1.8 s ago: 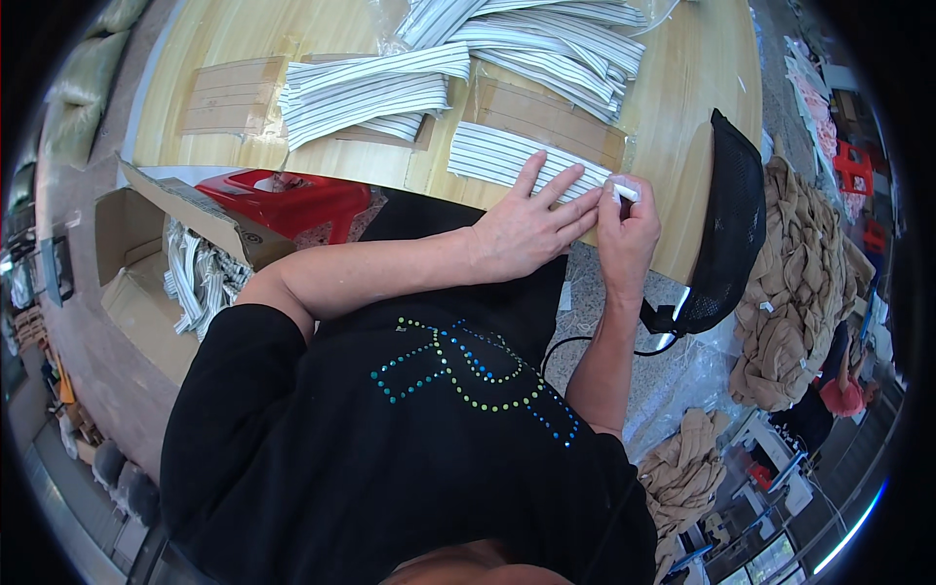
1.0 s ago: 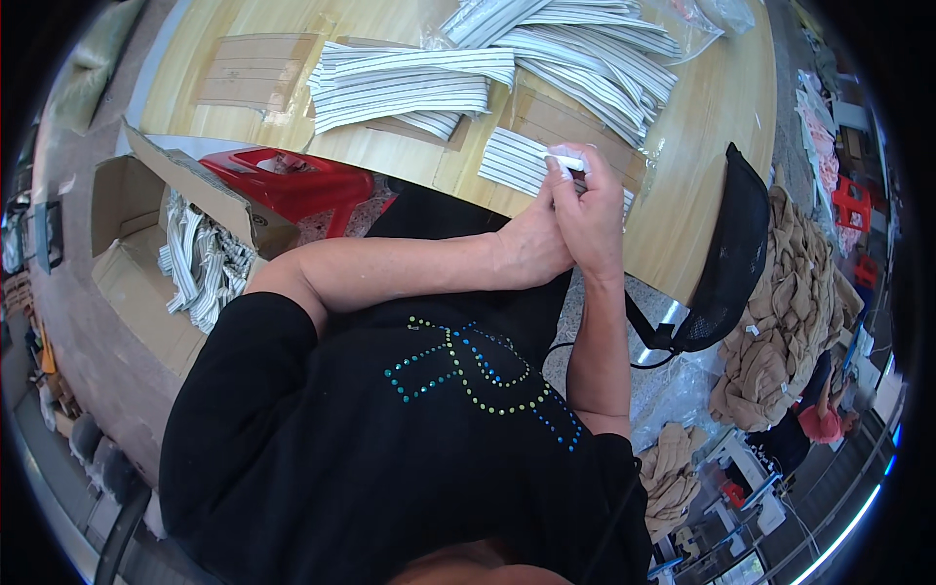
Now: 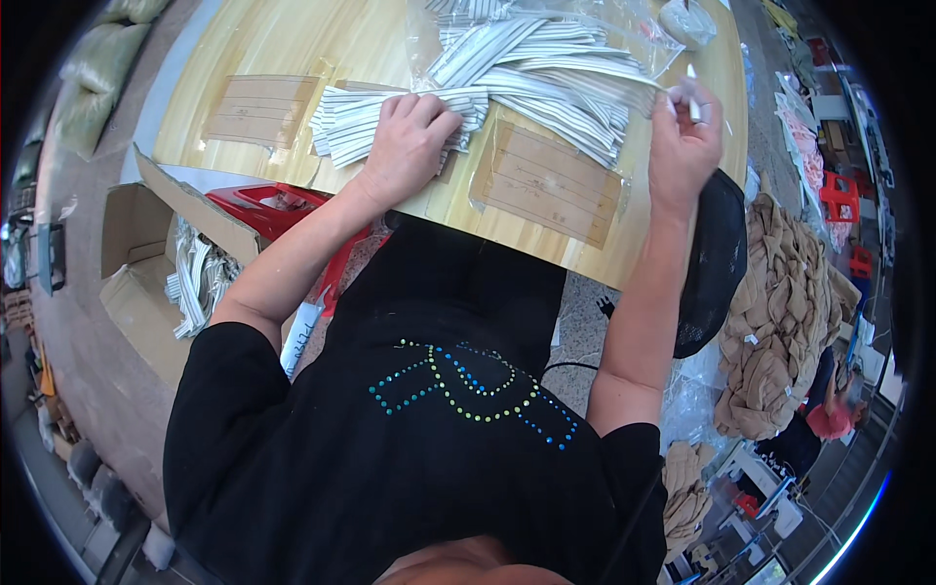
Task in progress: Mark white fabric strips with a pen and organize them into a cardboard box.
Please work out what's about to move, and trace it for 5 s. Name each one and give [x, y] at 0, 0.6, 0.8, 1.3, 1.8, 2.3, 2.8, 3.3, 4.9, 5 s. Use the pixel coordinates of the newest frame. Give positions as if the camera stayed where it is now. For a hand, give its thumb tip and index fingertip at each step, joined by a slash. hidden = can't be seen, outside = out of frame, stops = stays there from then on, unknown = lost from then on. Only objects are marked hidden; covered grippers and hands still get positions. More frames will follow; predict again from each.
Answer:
white marking pen: [693, 97] [628, 217] [625, 217] [631, 218] [625, 236] [620, 221] [589, 195] [547, 177] [627, 219] [625, 218]
white striped fabric strip: [402, 120] [412, 148] [412, 148] [412, 148] [412, 148] [412, 148] [412, 148] [412, 148] hidden hidden
white striped fabric strip: [588, 67] [545, 202] [535, 196] [538, 202] [428, 139] stops
white striped fabric strip: hidden hidden hidden hidden hidden hidden hidden hidden [539, 191] [560, 200]
left hand: [436, 131]/[455, 121] [507, 161]/[556, 133] [565, 255]/[591, 229] [562, 276]/[584, 235] [560, 283]/[592, 248] [561, 282]/[589, 250] [555, 282]/[564, 263] [564, 271]/[585, 247] [447, 113]/[475, 92] [540, 192]/[579, 179]
right hand: [659, 94]/[677, 77] [600, 220]/[617, 205] [600, 220]/[618, 202] [597, 223]/[619, 204] [611, 228]/[614, 223] [598, 218]/[603, 216] [568, 202]/[574, 199] [538, 182]/[542, 172] [598, 217]/[615, 204] [595, 216]/[612, 206]

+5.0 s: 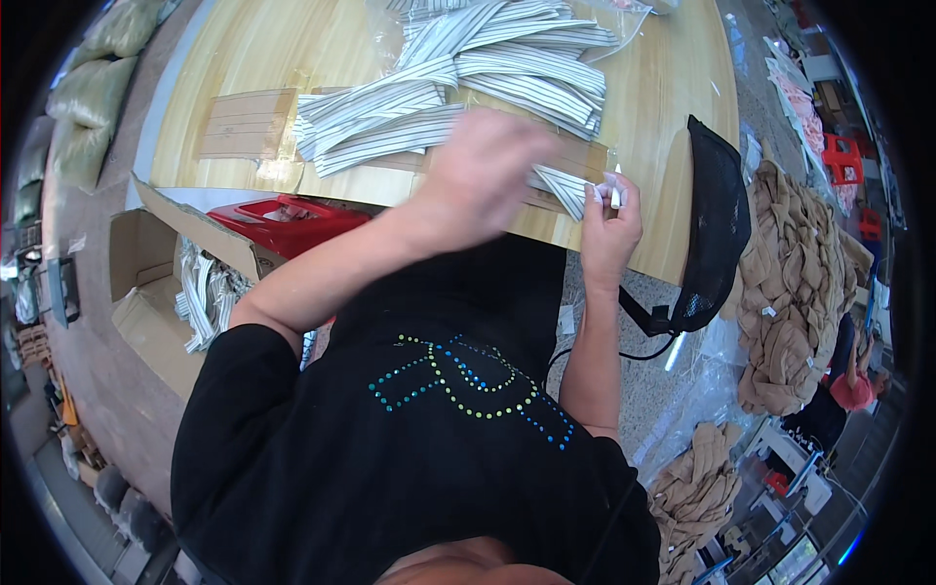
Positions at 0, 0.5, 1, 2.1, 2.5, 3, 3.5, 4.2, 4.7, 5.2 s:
white marking pen: [616, 189] [613, 191] [616, 194] [615, 191] [627, 200] [626, 199] [624, 202] [611, 194] [573, 178] [534, 156]
white striped fabric strip: [544, 177] [515, 170] [517, 184] stops
left hand: [516, 168]/[552, 149] [562, 233]/[581, 204] [538, 252]/[551, 206] [554, 258]/[574, 209] stops
right hand: [585, 191]/[601, 178] [588, 189]/[606, 176] [594, 195]/[609, 177] [588, 195]/[610, 175] [609, 198]/[625, 188] [620, 196]/[620, 190] [615, 199]/[616, 190] [593, 195]/[598, 189] [553, 180]/[560, 173] [525, 163]/[525, 156]

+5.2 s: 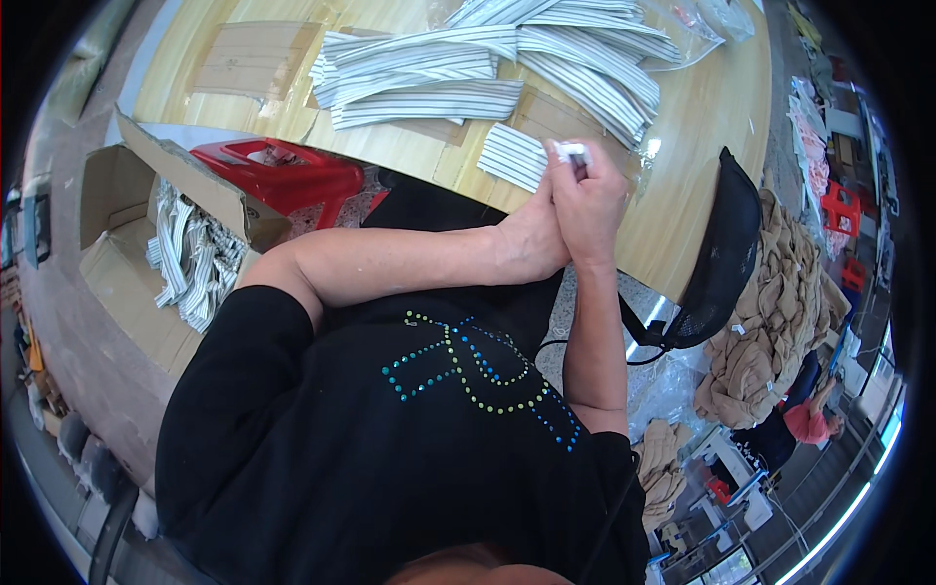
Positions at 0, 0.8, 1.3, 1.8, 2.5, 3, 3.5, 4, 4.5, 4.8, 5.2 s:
white marking pen: [570, 151] [758, 172] [647, 210] [646, 204] [667, 219] [640, 215] [636, 213] [601, 187] [566, 161] [631, 139] [687, 133]
white striped fabric strip: [541, 165] [416, 85] [424, 101] stops
white striped fabric strip: hidden [660, 105] [560, 180] [540, 165] [545, 169] [545, 169] [545, 169] [545, 169] [545, 169] [545, 169] [512, 158]
left hand: [575, 247]/[598, 227] [454, 89]/[476, 82] [567, 160]/[597, 157] [570, 239]/[600, 210] [566, 257]/[600, 221] [570, 259]/[606, 228] [571, 258]/[607, 229] [561, 252]/[572, 236] [569, 248]/[587, 229] [577, 239]/[595, 221] [571, 219]/[600, 211]
right hand: [560, 155]/[561, 148] [723, 161]/[749, 146] [613, 205]/[632, 195] [612, 202]/[636, 190] [656, 215]/[664, 199] [625, 209]/[629, 202] [622, 206]/[626, 201] [585, 184]/[590, 177] [552, 157]/[557, 150] [599, 138]/[609, 127] [654, 135]/[671, 118]

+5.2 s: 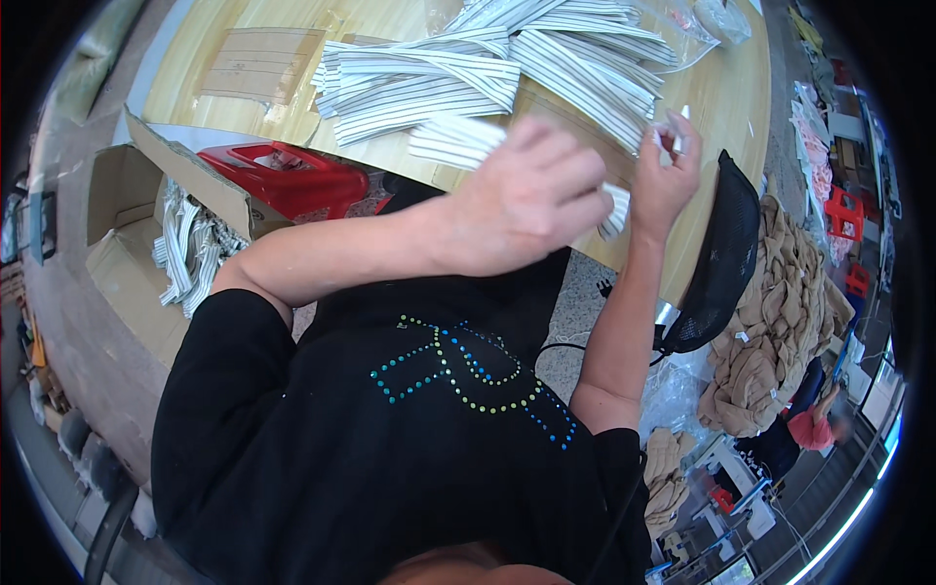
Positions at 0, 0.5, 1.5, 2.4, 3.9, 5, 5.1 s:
white marking pen: [680, 130] [642, 189] [650, 200] [636, 212] [677, 130] [633, 204] [635, 189]
white striped fabric strip: [505, 158] [431, 81] [431, 81] [431, 81] [431, 81] hidden hidden
white striped fabric strip: hidden [549, 164] [537, 172] [542, 174] [538, 167] [430, 92] [430, 92]
white striped fabric strip: hidden hidden hidden hidden hidden [564, 189] [538, 162]
left hand: [564, 217]/[592, 207] [457, 73]/[515, 37] [563, 259]/[592, 218] unknown
right hand: [647, 133]/[664, 116] [616, 204]/[625, 184] [617, 199]/[641, 185] [619, 205]/[623, 198] [661, 122]/[667, 107] [613, 198]/[625, 179] [610, 190]/[625, 172]

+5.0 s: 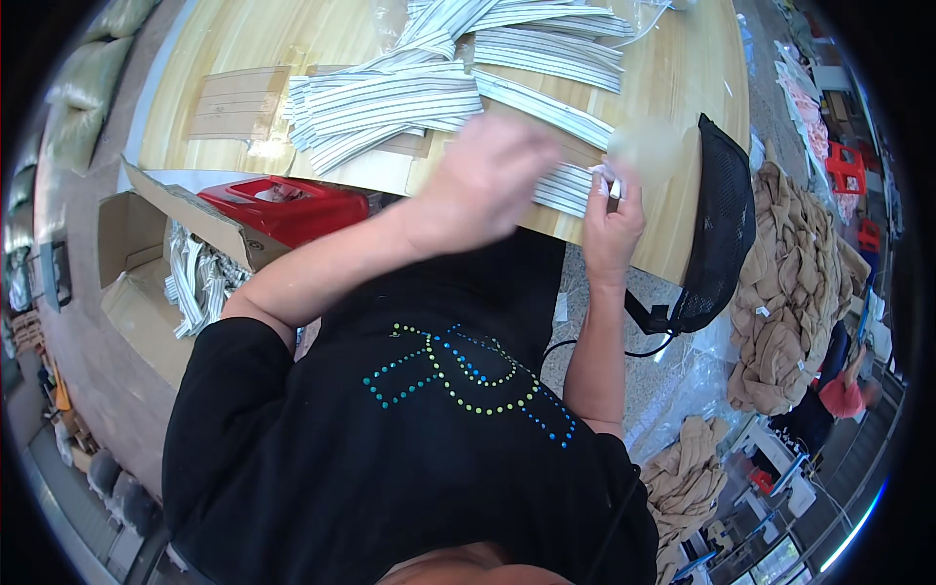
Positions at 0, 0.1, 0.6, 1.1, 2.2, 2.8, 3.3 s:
white marking pen: [616, 186] [616, 170] [633, 184] [642, 188] [639, 191] [575, 173] [580, 166]
white striped fabric strip: [544, 181] [512, 159] [512, 170] [521, 171] stops
left hand: [523, 181]/[553, 160] [553, 222]/[572, 196] [555, 246]/[579, 205] [557, 253]/[580, 207] [558, 256]/[589, 217] [551, 251]/[559, 232] [552, 247]/[560, 233]
right hand: [595, 183]/[604, 161] [591, 176]/[602, 155] [592, 189]/[619, 165] [621, 184]/[637, 169] [630, 186]/[630, 182] [560, 172]/[563, 164] [561, 170]/[564, 163]

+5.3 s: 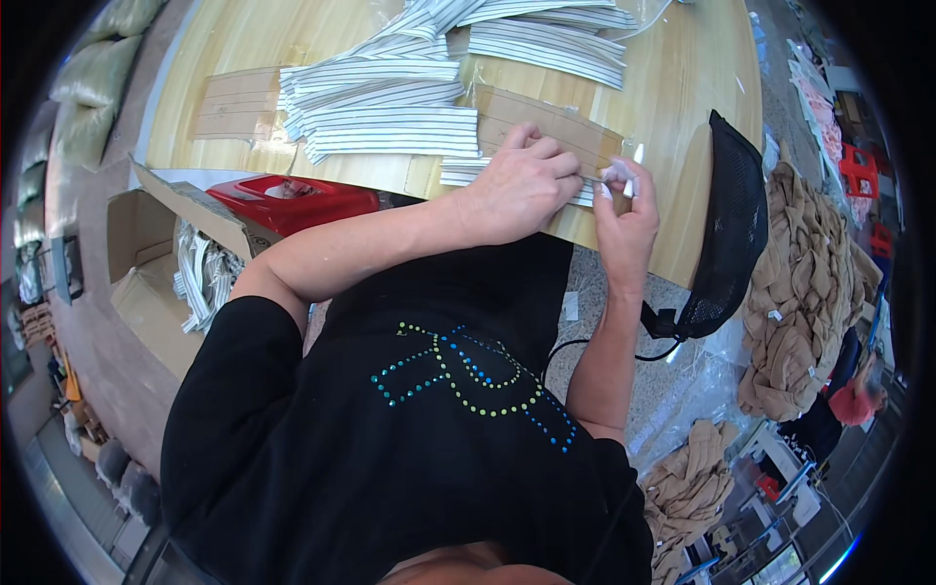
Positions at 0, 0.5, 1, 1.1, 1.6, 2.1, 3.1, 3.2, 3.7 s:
white marking pen: [633, 171] [636, 182] [653, 170] [652, 167] [659, 168] [631, 164] [628, 164] [635, 165] [634, 182]
white striped fabric strip: [395, 132] [410, 116] hidden hidden hidden hidden hidden hidden hidden
white striped fabric strip: [515, 180] [533, 165] [582, 126] [581, 123] [589, 121] [547, 132] [517, 150] [523, 146] [518, 174]
bunch of white striped fabric strips: [376, 107] [373, 96] [200, 107] [145, 216] [209, 281] stops
left hand: [550, 200]/[567, 183] [412, 129]/[386, 34] [210, 144]/[204, 127] [156, 234]/[149, 222] [261, 290]/[255, 280] [230, 308]/[211, 307] [563, 206]/[575, 186] [564, 214]/[574, 195] [514, 243]/[541, 193]
right hand: [604, 184]/[617, 163] [601, 190]/[616, 169] [622, 172]/[635, 155] [621, 170]/[634, 153] [629, 170]/[645, 151] [599, 175]/[615, 153] [595, 173]/[610, 149] [600, 175]/[618, 150] [597, 189]/[620, 167]

